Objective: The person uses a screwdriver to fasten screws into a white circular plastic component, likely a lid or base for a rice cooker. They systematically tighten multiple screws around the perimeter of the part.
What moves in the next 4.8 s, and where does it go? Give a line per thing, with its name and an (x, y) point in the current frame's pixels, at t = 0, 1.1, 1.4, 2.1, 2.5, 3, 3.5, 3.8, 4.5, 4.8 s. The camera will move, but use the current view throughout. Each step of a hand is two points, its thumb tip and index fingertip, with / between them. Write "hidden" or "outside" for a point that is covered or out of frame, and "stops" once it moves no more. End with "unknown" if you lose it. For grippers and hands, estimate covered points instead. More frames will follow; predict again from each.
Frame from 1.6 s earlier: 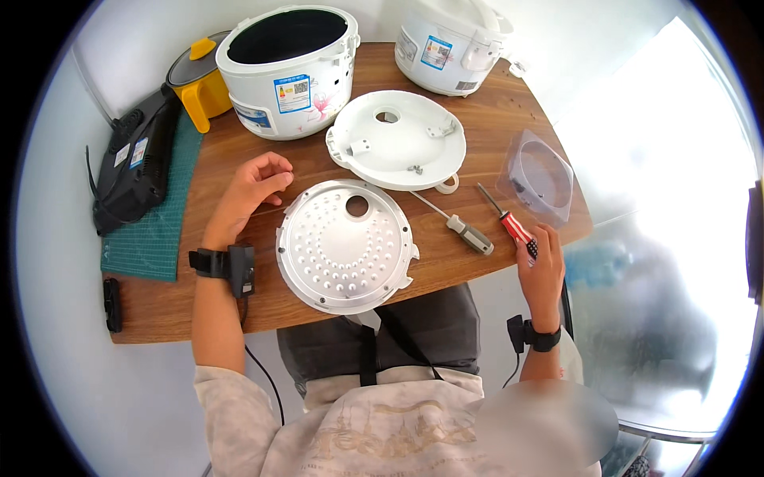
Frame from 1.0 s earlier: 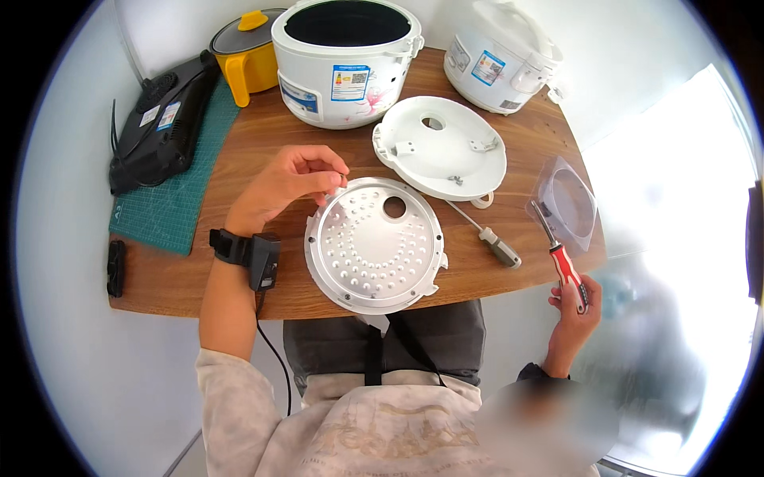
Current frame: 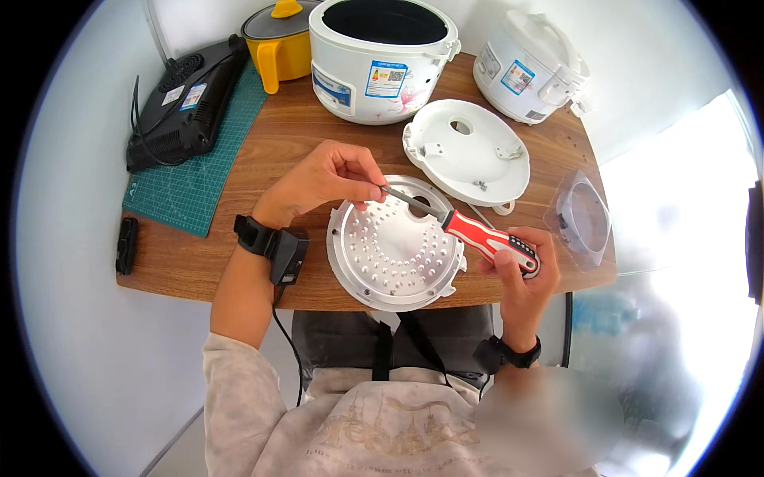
red and white flag-pattern screwdriver: (469, 230) (485, 155) (443, 148) (408, 141) (402, 140) (392, 138) (398, 141) (381, 141) (380, 146) (386, 146)
small metal screw: (383, 187) (381, 170) (375, 186) (371, 183) (373, 181) (370, 181) (372, 184) (370, 183) (358, 192) (364, 189)
left hand: (378, 194)/(380, 187) (383, 172)/(391, 156) (367, 170)/(370, 166) (371, 182)/(376, 180) (372, 183)/(375, 179) (371, 182)/(374, 177) (369, 183)/(370, 178) (370, 182)/(373, 178) (371, 199)/(377, 177) (370, 200)/(377, 179)
right hand: (499, 247)/(510, 234) (512, 156)/(547, 112) (453, 139)/(475, 90) (412, 131)/(426, 81) (401, 135)/(412, 83) (408, 132)/(396, 81) (391, 124)/(418, 91) (383, 116)/(383, 75) (368, 123)/(370, 76) (389, 119)/(390, 84)

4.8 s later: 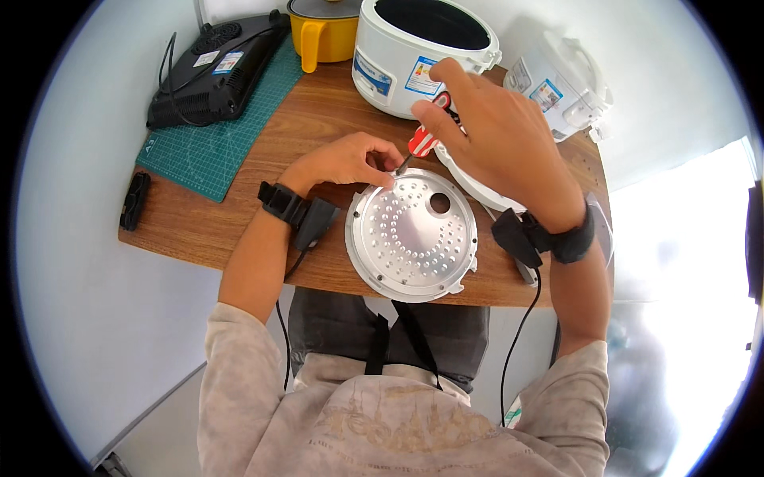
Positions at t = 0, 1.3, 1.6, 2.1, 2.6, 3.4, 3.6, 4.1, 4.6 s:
right hand: (432, 112)/(437, 80) (419, 120)/(432, 86) (440, 126)/(447, 98) (434, 125)/(434, 94) (426, 95)/(454, 88) (415, 112)/(432, 88) (433, 124)/(432, 98) (410, 113)/(434, 106) (424, 144)/(420, 111)

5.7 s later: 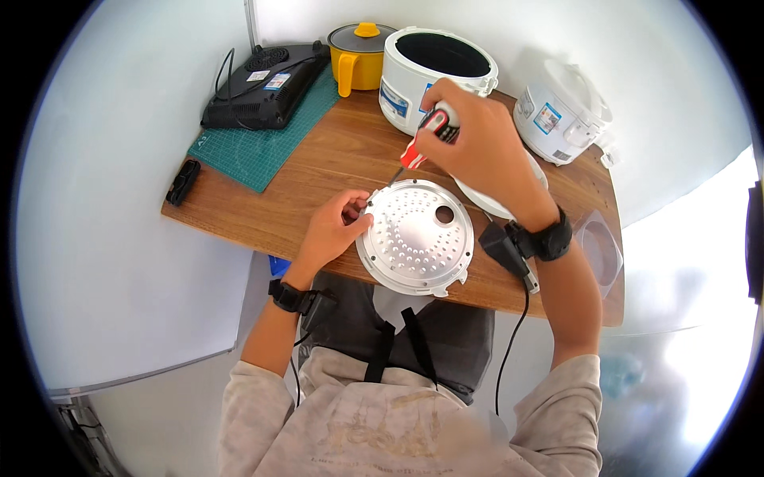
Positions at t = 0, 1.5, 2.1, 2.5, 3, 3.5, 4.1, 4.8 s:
red and white flag-pattern screwdriver: (420, 145) (472, 198) (479, 251) (464, 250) (456, 256) (465, 234) (449, 176) (427, 169)
small metal screw: hidden hidden (371, 242) (370, 243) (365, 235) (380, 235) (378, 184) (367, 190)
left hand: (370, 219)/(366, 197) (378, 214)/(374, 207) (358, 228)/(364, 235) (361, 235)/(368, 239) (359, 228)/(361, 228) (375, 233)/(375, 230) (369, 202)/(367, 187) (378, 220)/(377, 204)
right hand: (423, 138)/(431, 114) (493, 198)/(502, 176) (511, 261)/(533, 233) (489, 262)/(514, 235) (465, 275)/(507, 244) (479, 248)/(516, 209) (461, 184)/(486, 147) (433, 168)/(453, 139)

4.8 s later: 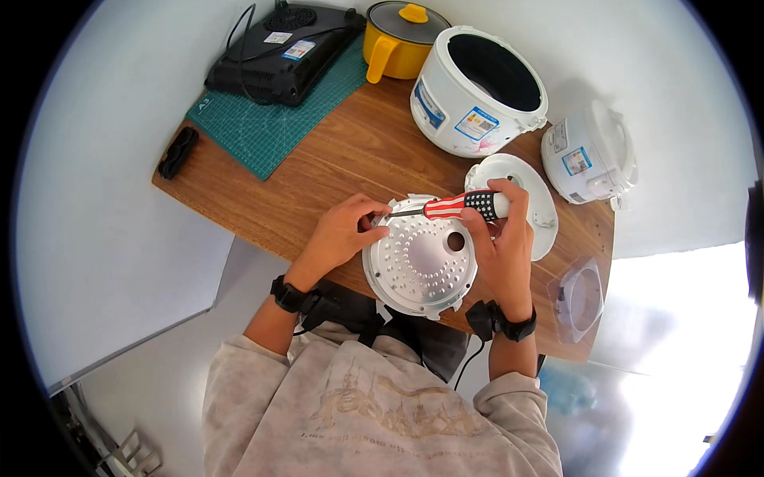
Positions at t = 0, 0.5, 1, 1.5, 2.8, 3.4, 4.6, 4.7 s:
red and white flag-pattern screwdriver: (454, 207) (443, 207) (412, 203) (416, 193) (385, 187) hidden (411, 190) (411, 190)
left hand: (386, 233)/(387, 214) (387, 233)/(387, 214) (385, 230)/(386, 211) (384, 224)/(381, 208) (375, 216)/(371, 210) (373, 212)/(368, 191) (384, 214)/(378, 203) (382, 215)/(377, 205)
right hand: (461, 210)/(488, 182) (447, 214)/(472, 183) (419, 215)/(418, 166) (406, 184)/(424, 155) (376, 204)/(388, 176) (374, 213)/(379, 172) (394, 217)/(412, 186) (397, 215)/(415, 185)

